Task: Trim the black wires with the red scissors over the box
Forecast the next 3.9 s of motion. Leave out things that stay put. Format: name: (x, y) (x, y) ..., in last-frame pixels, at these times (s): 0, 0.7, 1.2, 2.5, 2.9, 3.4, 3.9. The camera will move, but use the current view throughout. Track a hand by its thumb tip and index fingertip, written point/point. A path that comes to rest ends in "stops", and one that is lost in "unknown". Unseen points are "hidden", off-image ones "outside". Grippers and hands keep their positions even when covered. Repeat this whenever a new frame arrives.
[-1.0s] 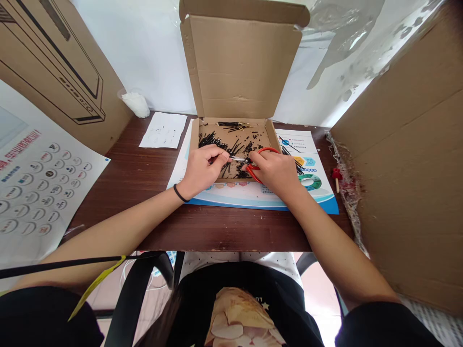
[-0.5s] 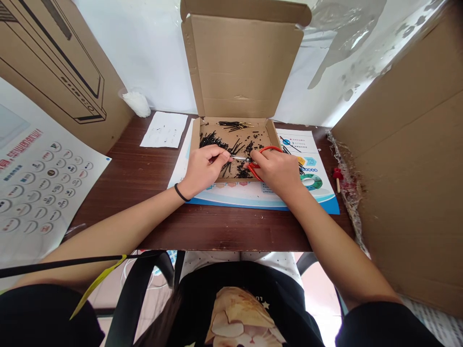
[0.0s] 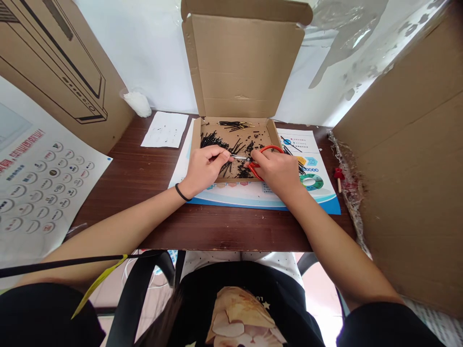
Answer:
right hand: (247, 160)/(255, 157) (249, 161)/(256, 158) (259, 157)/(257, 158) (248, 161)/(256, 157) (249, 159)/(256, 158) (246, 161)/(256, 158) (255, 156)/(256, 157)

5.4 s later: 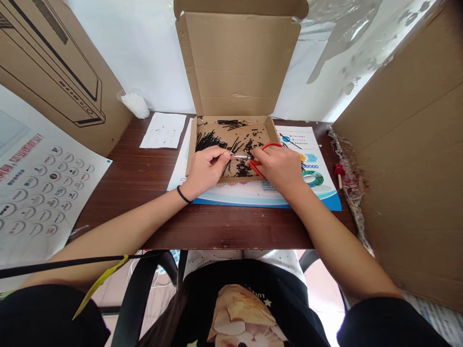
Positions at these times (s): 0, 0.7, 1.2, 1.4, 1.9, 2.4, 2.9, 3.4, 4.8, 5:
red-handled scissors: (255, 159) (258, 158) (261, 154) (263, 153) (264, 153) (267, 152) (263, 153) (248, 165) (266, 152) (251, 161)
short black wire: (231, 155) (236, 155) (239, 157) (240, 156) (240, 156) (243, 155) (241, 157) (236, 162) (236, 167) (236, 161)
left hand: (231, 152)/(236, 160) (234, 152)/(236, 161) (236, 158)/(236, 172) (238, 158)/(239, 171) (239, 159)/(234, 172) (245, 158)/(240, 164) (242, 157)/(238, 153) (242, 164)/(237, 171) (238, 167)/(238, 171) (237, 163)/(233, 170)
right hand: (248, 158)/(257, 158) (239, 158)/(245, 152) (240, 152)/(249, 147) (241, 152)/(249, 147) (243, 154)/(249, 148) (246, 152)/(256, 148) (244, 159)/(250, 152) (243, 166)/(237, 161) (261, 148)/(262, 145) (238, 161)/(242, 157)

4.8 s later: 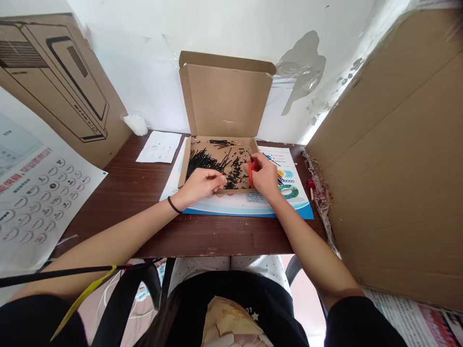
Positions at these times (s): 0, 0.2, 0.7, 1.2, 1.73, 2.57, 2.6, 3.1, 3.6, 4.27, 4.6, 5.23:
red-handled scissors: (251, 168) (238, 175) (251, 168) (244, 174) (242, 176) stops
left hand: (226, 180)/(227, 184) (226, 177)/(222, 183) (222, 179)/(216, 183) (216, 173)/(217, 183) (217, 174)/(218, 184) (218, 175)/(217, 184) stops
right hand: (246, 165)/(247, 162) (226, 175)/(230, 172) (233, 166)/(247, 161) (237, 170)/(241, 164) (242, 174)/(238, 171) (242, 175)/(239, 172) (243, 175)/(239, 172) (245, 173)/(243, 175) (244, 174)/(240, 173) stops

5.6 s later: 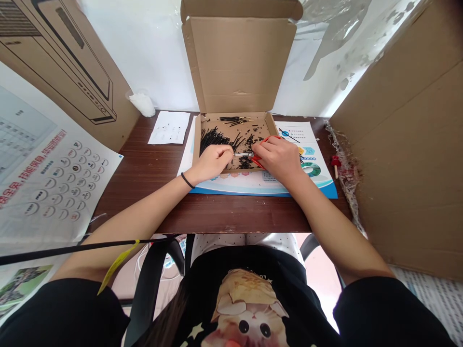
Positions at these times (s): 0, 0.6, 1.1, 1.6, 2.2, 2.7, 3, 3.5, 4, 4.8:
right hand: (259, 147)/(256, 154) (254, 148)/(259, 154) (256, 149)/(252, 148) (253, 150)/(252, 150) (255, 150)/(252, 150) (253, 151)/(253, 153) (250, 153)/(255, 156) (250, 152)/(255, 151) (248, 154)/(253, 153) (256, 150)/(255, 156)

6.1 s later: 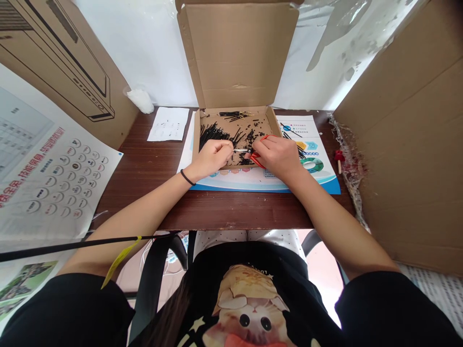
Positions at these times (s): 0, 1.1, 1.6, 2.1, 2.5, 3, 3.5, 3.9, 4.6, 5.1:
red-handled scissors: (255, 152) (256, 146) (254, 147) (268, 133) (267, 138) (257, 145) (251, 148) (278, 131) (271, 137) (271, 137)
short black wire: (234, 150) (240, 146) (240, 149) (240, 142) (243, 138) (242, 145) (240, 152) (241, 153) (242, 148) (245, 145)
left hand: (230, 152)/(225, 159) (241, 151)/(236, 159) (235, 154)/(232, 162) (240, 148)/(236, 158) (243, 145)/(240, 156) (244, 150)/(240, 160) (235, 159)/(231, 164) (241, 157)/(235, 169) (241, 153)/(236, 164) (243, 151)/(242, 153)
right hand: (247, 150)/(256, 152) (239, 146)/(248, 139) (242, 147)/(250, 141) (261, 130)/(267, 125) (250, 133)/(259, 133) (239, 146)/(249, 139) (246, 146)/(248, 141) (270, 132)/(275, 125) (252, 132)/(263, 132) (252, 132)/(263, 131)

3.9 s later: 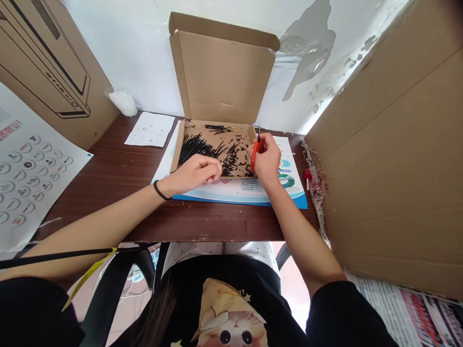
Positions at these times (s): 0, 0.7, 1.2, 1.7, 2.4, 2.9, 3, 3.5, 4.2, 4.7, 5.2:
red-handled scissors: (256, 150) (249, 155) (249, 155) (245, 157) (255, 153) (238, 158) (238, 159) (241, 159) (240, 160) (240, 161) (247, 155)
short black wire: (221, 168) (222, 162) (226, 160) (223, 159) (226, 149) (213, 105) hidden hidden hidden hidden hidden
short black wire: hidden hidden hidden hidden hidden hidden hidden hidden (201, 140) (198, 128) (229, 159)
left hand: (220, 172)/(213, 182) (222, 168)/(216, 177) (224, 166)/(223, 167) (220, 160)/(216, 164) (224, 157)/(228, 145) (214, 109)/(216, 113) (212, 116)/(210, 119) (215, 147)/(202, 147) (201, 141)/(199, 144) (192, 117)/(194, 122) (229, 164)/(229, 163)
right hand: (249, 150)/(254, 144) (232, 149)/(243, 150) (231, 149)/(243, 149) (229, 151)/(241, 151) (243, 143)/(252, 147) (225, 148)/(232, 154) (224, 150)/(230, 154) (228, 148)/(234, 153) (226, 153)/(233, 155) (225, 151)/(230, 157) (231, 148)/(240, 149)

